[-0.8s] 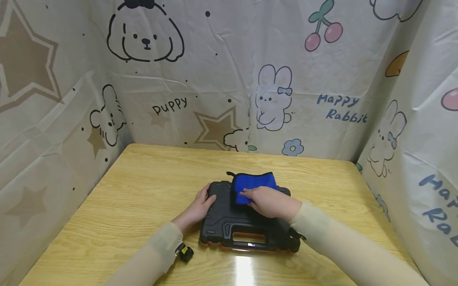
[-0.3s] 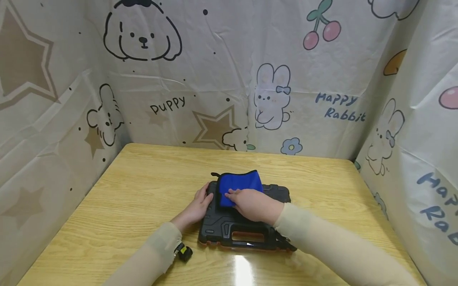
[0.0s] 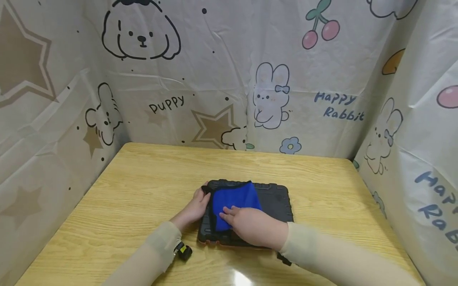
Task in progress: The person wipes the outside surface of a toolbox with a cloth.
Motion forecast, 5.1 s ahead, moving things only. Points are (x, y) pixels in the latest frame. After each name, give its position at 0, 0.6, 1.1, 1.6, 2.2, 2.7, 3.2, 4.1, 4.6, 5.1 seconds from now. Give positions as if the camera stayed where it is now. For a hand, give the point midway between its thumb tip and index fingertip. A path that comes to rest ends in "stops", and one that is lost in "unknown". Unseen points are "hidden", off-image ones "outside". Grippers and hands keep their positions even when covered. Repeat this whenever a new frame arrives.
blue cloth with black trim: (235, 205) (231, 221) (230, 212) (231, 196) (228, 188) (223, 212) (224, 225) (278, 192) (327, 180) hidden
right hand: (221, 218) (220, 237) (219, 223) (219, 202) (215, 196) (211, 225) (215, 240) (273, 183) (318, 169) unknown

